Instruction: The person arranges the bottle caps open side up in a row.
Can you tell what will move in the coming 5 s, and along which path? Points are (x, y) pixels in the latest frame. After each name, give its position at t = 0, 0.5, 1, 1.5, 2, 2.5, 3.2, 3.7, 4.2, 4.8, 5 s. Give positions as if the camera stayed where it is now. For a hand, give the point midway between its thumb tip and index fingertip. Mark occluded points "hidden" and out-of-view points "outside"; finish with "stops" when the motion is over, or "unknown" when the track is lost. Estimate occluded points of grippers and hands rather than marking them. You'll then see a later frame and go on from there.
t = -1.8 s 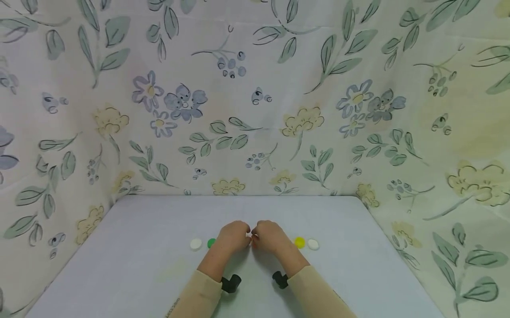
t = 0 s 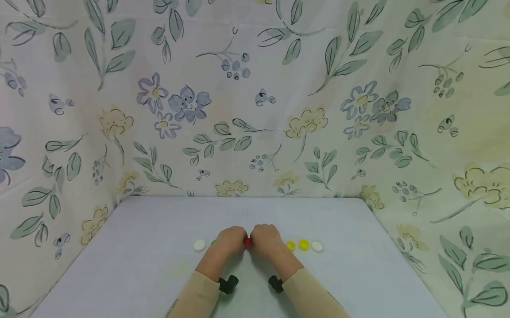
left hand: (243, 247) (243, 247) (246, 242) (244, 246) (244, 244) (244, 242) (233, 239) (229, 243) (228, 245) (231, 241) (230, 241)
right hand: (252, 247) (250, 243) (252, 241) (252, 245) (254, 243) (252, 241) (243, 240) (237, 244) (236, 247) (239, 244) (240, 244)

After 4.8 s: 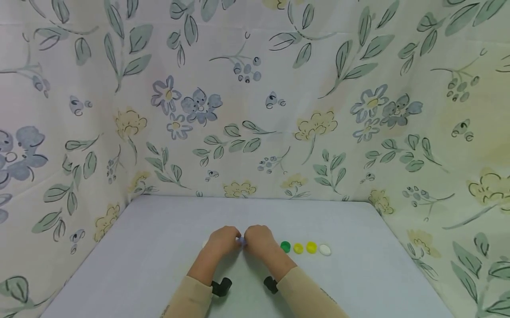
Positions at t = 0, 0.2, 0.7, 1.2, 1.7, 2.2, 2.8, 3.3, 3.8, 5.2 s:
left hand: (239, 242) (238, 241) (239, 241) (238, 246) (238, 244) (238, 245) (236, 242) (226, 238) (221, 247) (221, 247)
right hand: (247, 245) (248, 244) (246, 244) (247, 247) (247, 244) (249, 245) (246, 241) (237, 238) (228, 246) (226, 245)

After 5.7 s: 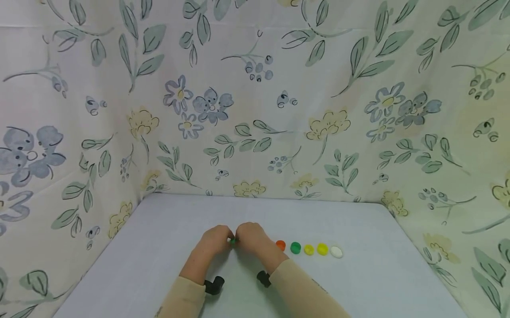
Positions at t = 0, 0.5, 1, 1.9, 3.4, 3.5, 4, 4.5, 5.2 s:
left hand: (231, 245) (233, 241) (235, 247) (234, 243) (215, 247) (215, 247) (216, 243) (215, 240) (217, 245)
right hand: (236, 244) (238, 241) (239, 246) (242, 243) (221, 246) (221, 246) (222, 246) (224, 243) (227, 244)

